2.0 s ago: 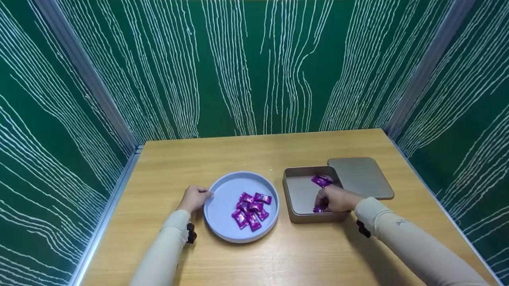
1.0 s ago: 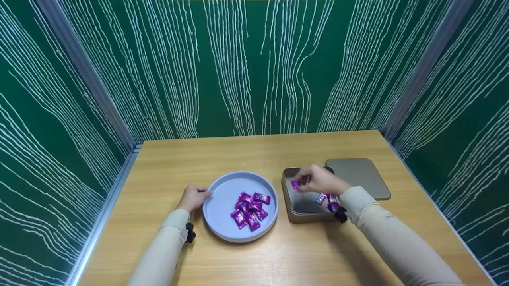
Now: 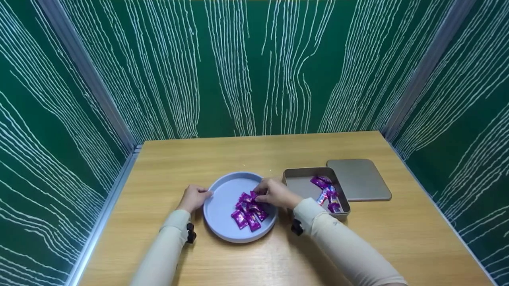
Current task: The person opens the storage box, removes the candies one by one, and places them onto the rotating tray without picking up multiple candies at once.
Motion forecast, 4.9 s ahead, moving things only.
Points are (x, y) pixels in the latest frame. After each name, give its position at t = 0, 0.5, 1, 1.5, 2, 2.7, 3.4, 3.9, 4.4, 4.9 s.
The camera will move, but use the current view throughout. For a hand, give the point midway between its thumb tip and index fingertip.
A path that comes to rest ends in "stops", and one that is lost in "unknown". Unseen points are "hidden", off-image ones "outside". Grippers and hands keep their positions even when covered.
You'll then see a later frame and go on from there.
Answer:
purple wrapped candy: (325, 180) (325, 180) (325, 180) (325, 180) hidden hidden hidden (313, 187) (310, 190) (309, 190)
purple wrapped candy: (319, 183) (319, 183) (319, 183) (319, 183) (318, 182) (317, 181) (310, 185) (305, 187) (299, 189) (299, 189)
right hand: (265, 196) (259, 201) (264, 197) (285, 185) (312, 180) (323, 181) (324, 183) (321, 189) stops

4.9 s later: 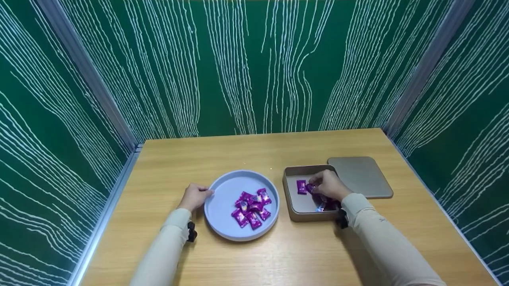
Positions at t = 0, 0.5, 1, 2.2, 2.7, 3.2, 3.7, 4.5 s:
purple wrapped candy: (310, 188) (292, 177) (268, 186) (256, 195) (266, 198) stops
right hand: (322, 186) (306, 178) (280, 186) (265, 196) (282, 179) (302, 176) (308, 182) (308, 188)

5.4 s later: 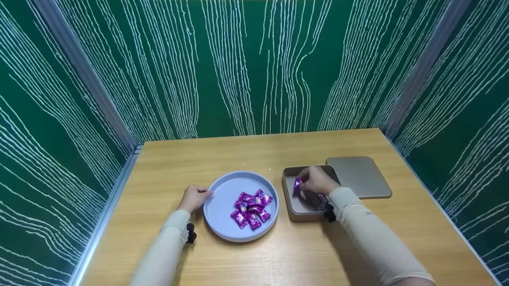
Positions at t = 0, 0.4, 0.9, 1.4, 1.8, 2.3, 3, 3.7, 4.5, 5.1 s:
purple wrapped candy: (297, 186) (291, 177) (272, 180) (256, 191) (255, 197) (255, 197) (262, 196) (262, 196) hidden hidden
left hand: (222, 191) (222, 191) (222, 191) (222, 191) (222, 190) (223, 191) (228, 180) (268, 168) (297, 179) (313, 187)
right hand: (309, 183) (302, 177) (282, 180) (266, 192) (262, 199) (262, 199) (281, 185) (313, 179) (352, 184) (358, 197)

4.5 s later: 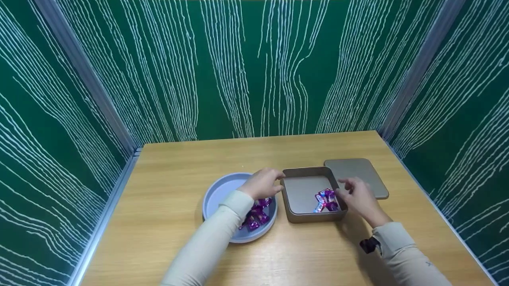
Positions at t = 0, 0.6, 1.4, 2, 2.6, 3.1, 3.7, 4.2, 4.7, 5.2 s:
purple wrapped candy: (320, 207) (320, 207) (319, 206) (321, 203) (321, 212) (319, 209) hidden hidden (313, 207) (299, 195)
left hand: (294, 180) (310, 188) (329, 201) (331, 204) (329, 209) (328, 208) (324, 208) (322, 207) (319, 206) (310, 196)
right hand: (348, 185) (354, 198) (353, 204) (352, 204) (351, 207) (352, 209) (349, 201) stops

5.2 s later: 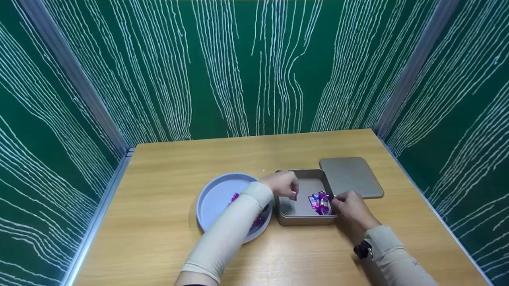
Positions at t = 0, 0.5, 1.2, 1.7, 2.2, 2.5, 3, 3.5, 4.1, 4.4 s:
purple wrapped candy: (294, 195) (271, 190) (246, 203) stops
left hand: (305, 196) (281, 191) (259, 199) (260, 199) (268, 192) (286, 188) (316, 198) (329, 209) (334, 212) (327, 212)
right hand: (343, 202) (343, 204) (343, 203) (343, 202) (343, 191) (339, 187) stops

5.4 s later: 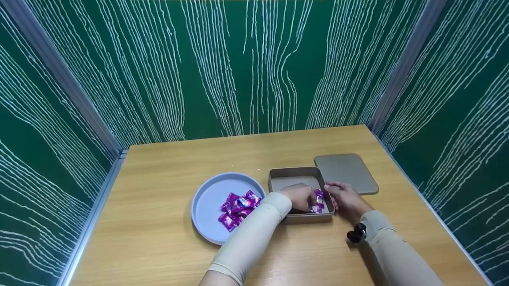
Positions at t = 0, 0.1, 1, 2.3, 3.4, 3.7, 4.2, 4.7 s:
purple wrapped candy: (317, 209) (315, 207) (272, 184) (241, 193) (242, 189) stops
left hand: (320, 207) (319, 206) (279, 188) (249, 193) (295, 187) (307, 193) (315, 198) (316, 202)

